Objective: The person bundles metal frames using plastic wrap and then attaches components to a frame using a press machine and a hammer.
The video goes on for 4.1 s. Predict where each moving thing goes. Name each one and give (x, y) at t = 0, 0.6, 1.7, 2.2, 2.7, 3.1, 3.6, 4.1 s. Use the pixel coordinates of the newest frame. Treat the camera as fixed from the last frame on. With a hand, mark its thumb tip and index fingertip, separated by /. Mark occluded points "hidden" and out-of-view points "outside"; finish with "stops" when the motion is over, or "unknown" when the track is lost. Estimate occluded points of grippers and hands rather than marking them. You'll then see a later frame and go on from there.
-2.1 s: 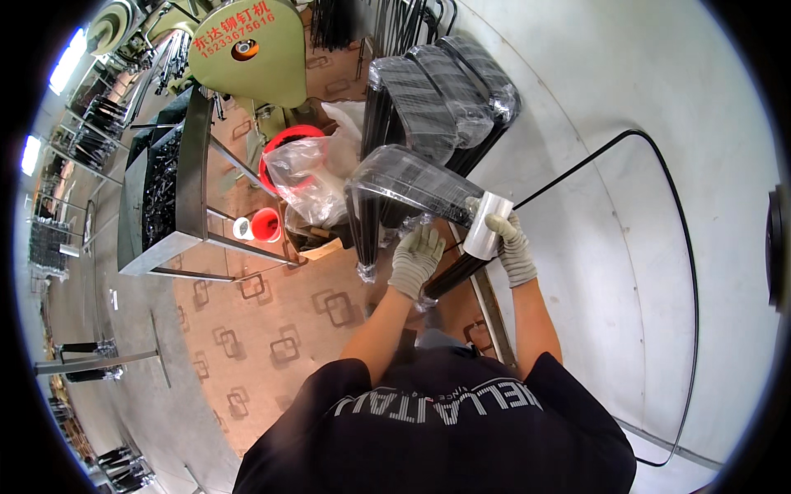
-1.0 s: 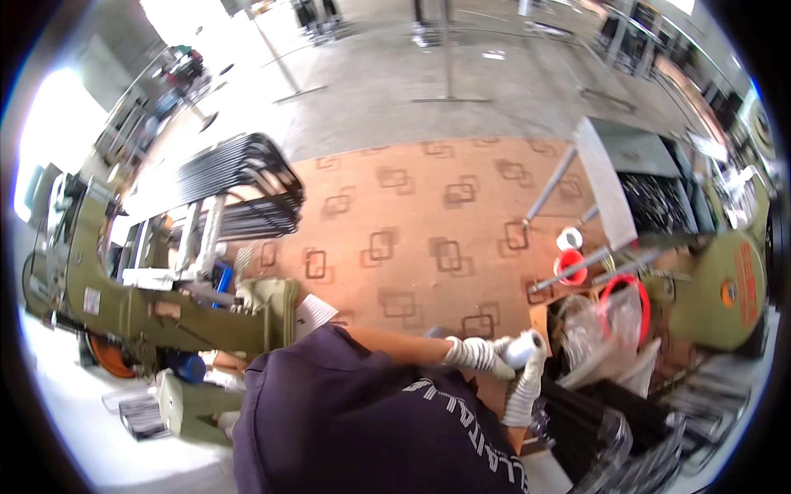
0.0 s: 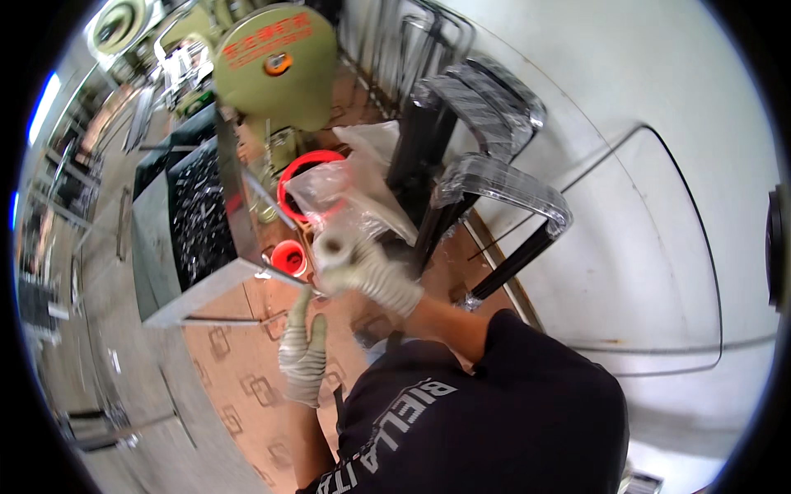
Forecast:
roll of clear plastic wrap: (334, 251) (508, 158) (523, 167) stops
left hand: (322, 318)/(309, 289) (482, 208)/(482, 172) (280, 329)/(286, 318) (164, 394)/(165, 387) (134, 327)/(137, 322) (119, 238)/(126, 231) (127, 139)/(131, 135) (169, 91)/(174, 90)
right hand: (327, 281)/(322, 250) (491, 163)/(510, 157) (366, 273)/(368, 268) (142, 370)/(144, 363) (102, 305)/(109, 303) (107, 241)/(114, 237) (137, 158)/(144, 155) (168, 130)/(173, 132)

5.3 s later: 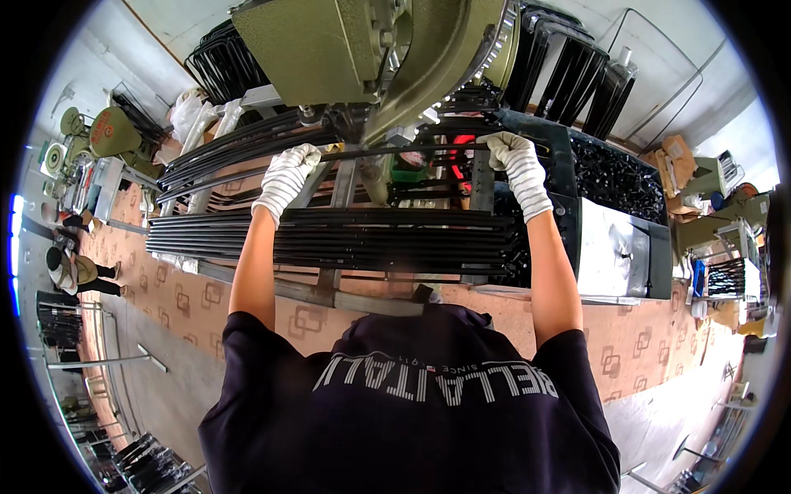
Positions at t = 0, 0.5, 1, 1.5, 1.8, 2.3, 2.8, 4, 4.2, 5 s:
long black metal rod: (356, 153) (355, 154) (351, 156) (363, 158) (358, 165) (377, 159) (367, 159) (358, 157) stops
left hand: (312, 155)/(311, 155) (314, 155)/(311, 154) (314, 160)/(312, 161) (312, 157)/(313, 158) (310, 187)/(311, 170) (492, 166)/(502, 140) (487, 164)/(499, 149) (483, 162)/(486, 148) (481, 159)/(490, 143) (500, 163)/(495, 150)
right hand: (487, 136)/(479, 140) (486, 137)/(480, 140) (480, 142)/(474, 145) (470, 155)/(471, 154) (507, 228)/(508, 229) (506, 250)/(505, 247) (521, 209)/(515, 206) (506, 164)/(508, 156) (502, 160)/(505, 151) (547, 161)/(551, 156)

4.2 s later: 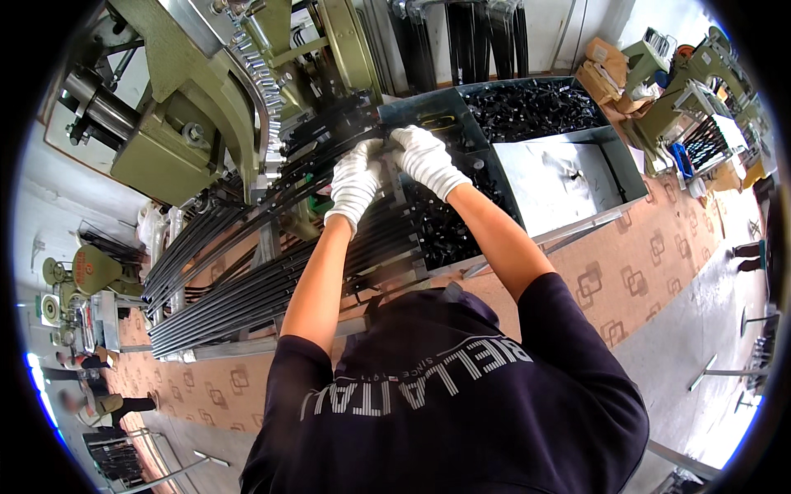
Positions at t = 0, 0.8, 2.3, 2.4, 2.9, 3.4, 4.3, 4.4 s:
long black metal rod: (267, 214) (269, 216) (270, 214) (270, 215) (268, 214) (268, 217) (294, 212) (298, 201)
black-handled hammer: hidden hidden (452, 193) (448, 195) (472, 221) (453, 250) stops
left hand: (375, 162)/(377, 143) (393, 156)/(386, 147) (393, 155)/(387, 149) (392, 155)/(387, 149) (392, 154)/(386, 147) (391, 159)/(388, 148) (379, 154)/(376, 146) (378, 153)/(374, 145)
right hand: (393, 153)/(393, 143) (437, 131)/(442, 123) (460, 208)/(457, 188) (453, 209)/(450, 190) (469, 227)/(467, 217) (394, 149)/(392, 151) (390, 159)/(389, 152) (408, 167)/(411, 163)

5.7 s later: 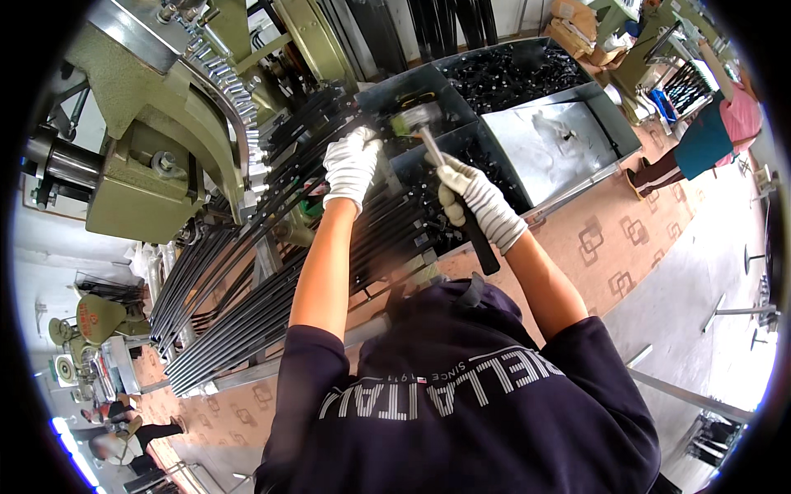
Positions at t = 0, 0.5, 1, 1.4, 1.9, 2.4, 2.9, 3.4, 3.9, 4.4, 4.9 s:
black-handled hammer: (450, 183) (468, 170) (481, 157) (456, 174) (475, 164) (462, 182) (435, 189) (451, 202) (455, 218) stops
left hand: (380, 143)/(370, 136) (385, 142)/(374, 135) (387, 136)/(371, 132) (389, 135)/(376, 138) (389, 136)/(375, 136) (356, 159)/(348, 157) (357, 154)/(348, 153) (357, 155)/(350, 149) (377, 163)/(358, 138) (369, 171)/(352, 146) (397, 152)/(379, 124)
right hand: (445, 168)/(433, 159) (462, 154)/(452, 146) (476, 140)/(465, 134) (452, 161)/(436, 153) (468, 151)/(461, 141) (457, 164)/(446, 159) (423, 183)/(416, 172) (438, 191)/(432, 183) (468, 98)/(469, 103) (473, 93)/(474, 94) (418, 157)/(414, 149)

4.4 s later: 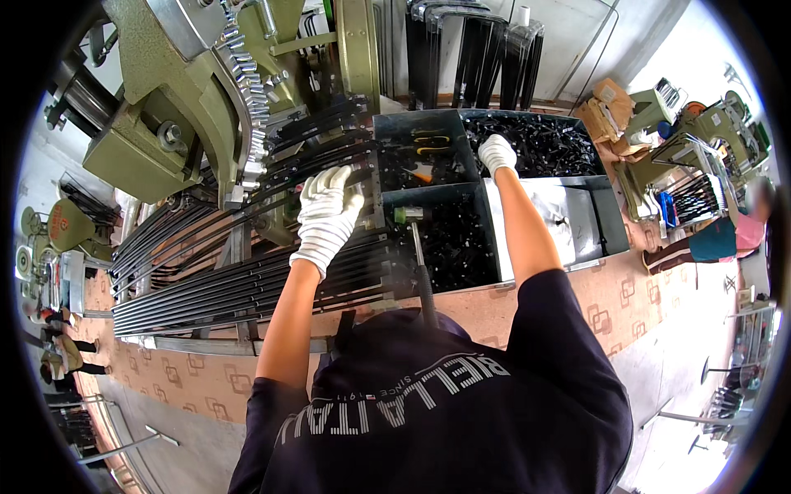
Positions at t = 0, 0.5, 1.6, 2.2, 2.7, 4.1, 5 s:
long black metal rod: (237, 221) (240, 221) (188, 244) (192, 241) (195, 232) (190, 234) hidden
left hand: (355, 197)/(347, 167) (384, 193)/(376, 159) (238, 233)/(230, 212) (239, 230)/(230, 207) (238, 231)/(227, 215) (176, 244)/(172, 237) (186, 253)/(188, 241)
right hand: (483, 148)/(484, 150) (403, 203)/(402, 194) (263, 213)/(269, 227) (265, 212)/(276, 222) (280, 218)/(285, 228) (286, 176)/(289, 182) (318, 198)/(323, 184)

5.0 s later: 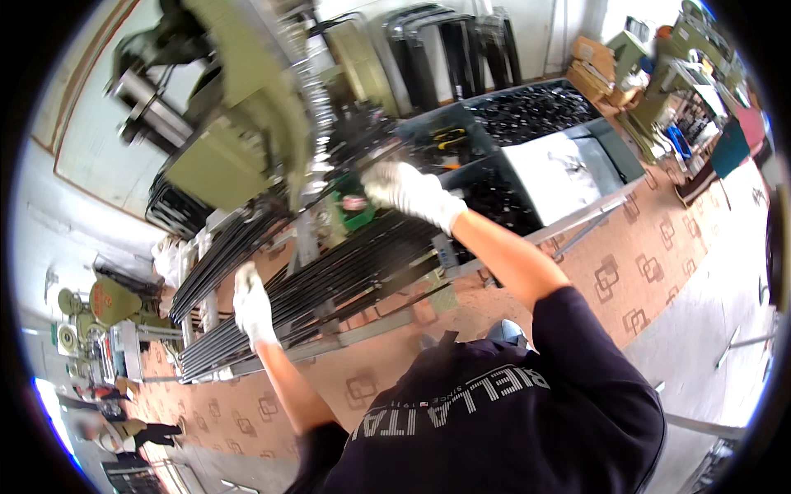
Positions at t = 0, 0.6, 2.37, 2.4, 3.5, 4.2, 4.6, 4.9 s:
roll of clear plastic wrap: (486, 7) (486, 7) (479, 4) (478, 9) (711, 122) (755, 212) (766, 236) (767, 227)
left hand: (253, 278)/(252, 268) (635, 245)/(637, 238) (497, 1)/outside (488, 2)/outside (705, 112)/(708, 106) (753, 197)/(754, 197) (767, 221)/(767, 222) (769, 220)/(768, 220)
right hand: (367, 194)/(367, 184) (654, 236)/(646, 232) (559, 33)/(556, 35) (561, 36)/(558, 39) (720, 119)/(713, 116) (761, 199)/(761, 210) (770, 228)/(770, 235) unknown

